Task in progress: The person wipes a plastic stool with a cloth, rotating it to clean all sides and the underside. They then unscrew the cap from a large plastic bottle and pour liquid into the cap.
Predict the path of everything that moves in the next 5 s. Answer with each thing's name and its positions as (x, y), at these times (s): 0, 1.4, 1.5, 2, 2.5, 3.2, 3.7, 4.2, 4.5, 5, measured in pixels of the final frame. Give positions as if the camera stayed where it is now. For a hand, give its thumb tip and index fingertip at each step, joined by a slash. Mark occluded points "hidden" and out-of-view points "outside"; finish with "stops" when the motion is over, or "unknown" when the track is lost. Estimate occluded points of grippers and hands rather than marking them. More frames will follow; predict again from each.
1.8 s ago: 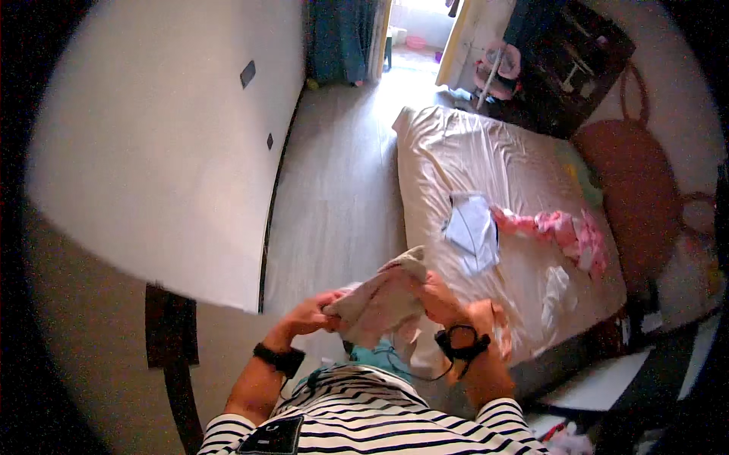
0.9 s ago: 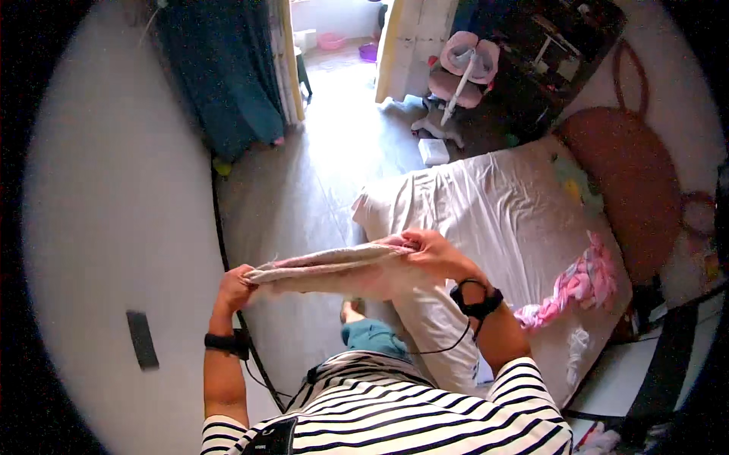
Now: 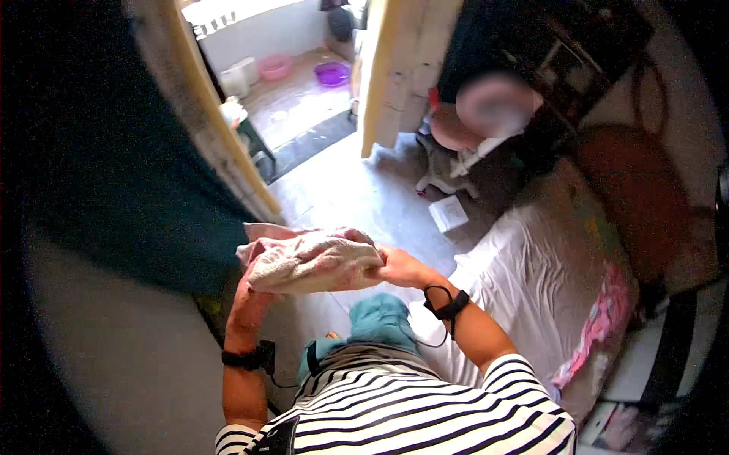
white and pink cloth: (311, 259) (336, 118) (335, 109) (344, 86) (347, 76) (321, 72) stops
teal plastic stool: (253, 141) (253, 141) (253, 141) (253, 141) (253, 141) (253, 141) (253, 141) (253, 141) (229, 159) (226, 174)
orange scrub brush: hidden (226, 138) (226, 138) (226, 138) (226, 138) (226, 138) (226, 138) (226, 138) (231, 153) (222, 169)
left hand: (259, 275)/(272, 251) (240, 105)/(247, 107) (234, 103)/(240, 105) (227, 95)/(232, 97) (218, 83)/(222, 87) (220, 60)/(223, 64) (231, 41)/(231, 47) (267, 42)/(266, 48) (267, 48)/(266, 52) (264, 55)/(264, 58)
right hand: (367, 275)/(360, 257) (322, 84)/(323, 84) (322, 77)/(324, 79) (325, 56)/(331, 62) (331, 49)/(338, 54) (320, 73)/(325, 80) (275, 93)/(274, 106) (213, 139)/(209, 148) (229, 157)/(221, 165) (223, 171)/(212, 184)

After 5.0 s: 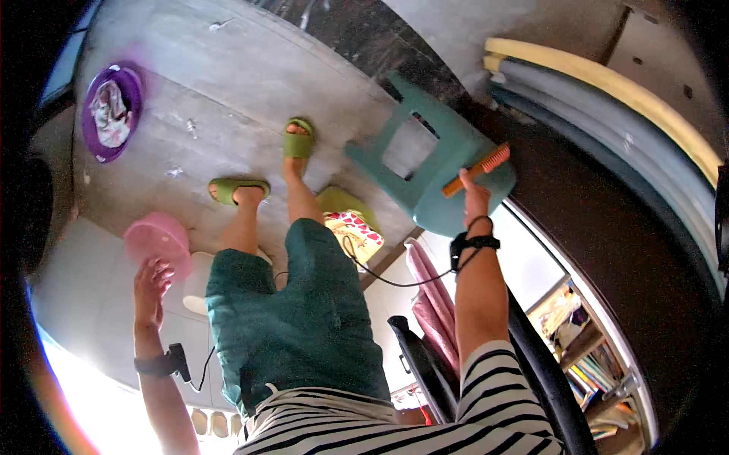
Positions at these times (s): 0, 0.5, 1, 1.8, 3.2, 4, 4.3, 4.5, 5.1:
teal plastic stool: (444, 165) (427, 143) (286, 69) (170, 125) (191, 112) stops
orange scrub brush: (477, 169) (470, 148) (273, 42) (137, 129) (154, 393) hidden hidden hidden hidden
left hand: (152, 264)/(157, 257) (175, 257)/(181, 251) (198, 259)/(204, 254) (165, 250)/(161, 233) (167, 389)/(164, 394) (264, 306)/(263, 295) (304, 322)/(299, 307) (260, 231)/(258, 217) (319, 360)/(331, 372)
right hand: (459, 170)/(463, 183) (455, 158)/(468, 161) (282, 65)/(308, 56) (158, 133)/(167, 121) (323, 57)/(345, 36) (421, 152)/(429, 138) (378, 184)/(380, 150) (373, 234)/(347, 206) (483, 200)/(466, 177)

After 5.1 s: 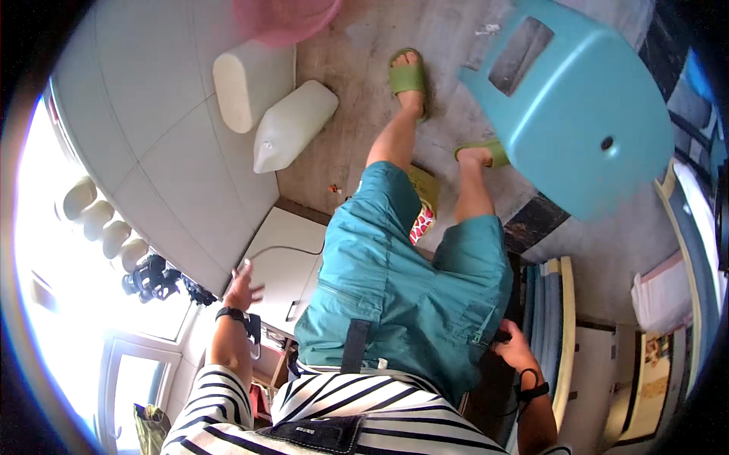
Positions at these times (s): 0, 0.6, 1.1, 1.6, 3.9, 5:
left hand: (252, 261)/(238, 268) (194, 324)/(199, 317) (242, 310)/(247, 306) (269, 350)/(270, 347) (148, 158)/(254, 184) outside
right hand: (497, 340)/(501, 320) (487, 372)/(486, 374) (487, 350)/(485, 343) (438, 408)/(442, 401) (605, 246)/(629, 212) (529, 153)/(580, 142)

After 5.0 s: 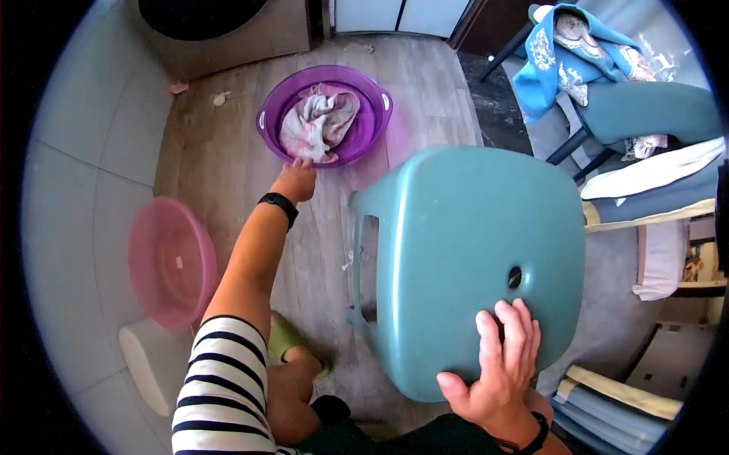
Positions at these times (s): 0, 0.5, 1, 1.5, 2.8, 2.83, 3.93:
white and pink cloth: (319, 123) (319, 123) (319, 123) (319, 123) (241, 214) (234, 209) (277, 227)
purple plastic basin: (323, 116) (317, 136) (290, 203) (293, 249) (288, 262) stops
left hand: (306, 185)/(307, 180) (291, 219)/(289, 203) (294, 296)/(292, 271) (311, 338)/(313, 313) (208, 237)/(218, 223) (197, 234)/(208, 219) (219, 295)/(233, 260)
right hand: (438, 376)/(485, 316) (447, 359)/(493, 299) (459, 348)/(497, 298) (468, 309)/(498, 268) (449, 285)/(483, 245) (448, 284)/(482, 243) (282, 336)/(298, 270)

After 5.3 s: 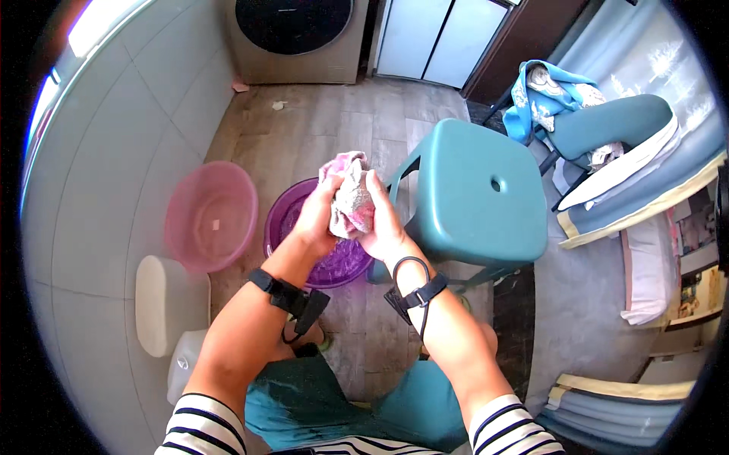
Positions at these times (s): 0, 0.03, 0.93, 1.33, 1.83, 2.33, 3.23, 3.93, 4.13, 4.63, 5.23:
white and pink cloth: (350, 195) (352, 197) (349, 186) (357, 191) (353, 195) (351, 203) (330, 179) (517, 208) (475, 206) (546, 229) (429, 237)
teal plastic stool: (469, 199) (469, 199) (469, 199) (469, 199) (469, 199) (469, 199) (469, 199) (468, 202) (470, 200) (473, 208) (476, 247)
left hand: (337, 173)/(356, 171) (338, 175)/(360, 174) (347, 173)/(346, 164) (345, 172)/(360, 180) (337, 172)/(355, 175) (337, 164)/(374, 178) (322, 152)/(338, 160) (430, 221)/(425, 188) (436, 208)/(419, 180) (443, 215)/(422, 180) (448, 293)/(424, 252)
right hand: (372, 173)/(345, 175) (374, 173)/(347, 174) (357, 169)/(359, 168) (358, 179)/(360, 183) (352, 180)/(357, 180) (347, 171)/(350, 172) (319, 185)/(343, 157) (517, 205)/(526, 191) (471, 207)/(492, 186) (547, 220)/(558, 213) (434, 244)/(435, 206)

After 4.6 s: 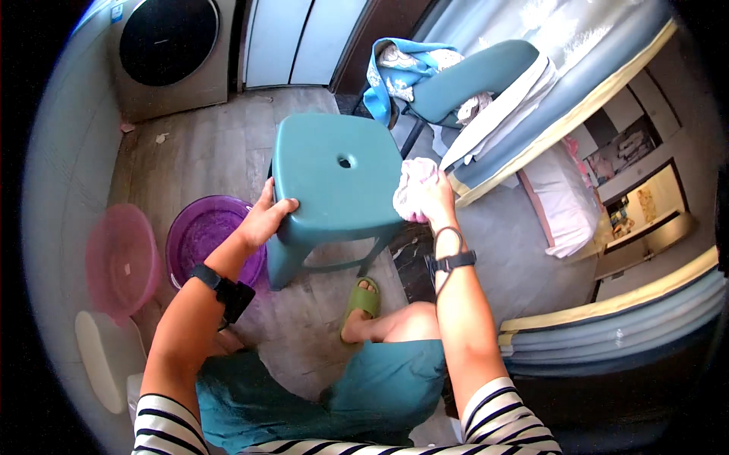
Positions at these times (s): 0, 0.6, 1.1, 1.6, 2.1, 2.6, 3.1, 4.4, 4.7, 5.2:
white and pink cloth: (415, 188) (284, 225) (422, 175) (283, 230) (375, 201) (401, 237) (369, 243) (330, 191) (294, 196) (343, 258)
teal plastic stool: (335, 189) (346, 224) (353, 219) (348, 224) (343, 226) (345, 225) (345, 228) (322, 189) (319, 183) (281, 157)
left hand: (295, 200)/(276, 175) (320, 270)/(294, 241) (324, 264)/(288, 232) (308, 269)/(290, 234) (308, 259)/(284, 226) (302, 253)/(284, 226) (298, 249)/(279, 221) (274, 200)/(253, 194) (254, 187)/(263, 186) (196, 178)/(222, 187)
right hand: (408, 178)/(421, 170) (288, 227)/(281, 192) (411, 164)/(410, 156) (297, 249)/(294, 216) (368, 200)/(379, 181) (406, 245)/(410, 219) (375, 258)/(381, 229) (332, 203)/(347, 162) (294, 217)/(315, 168) (339, 262)/(363, 250)

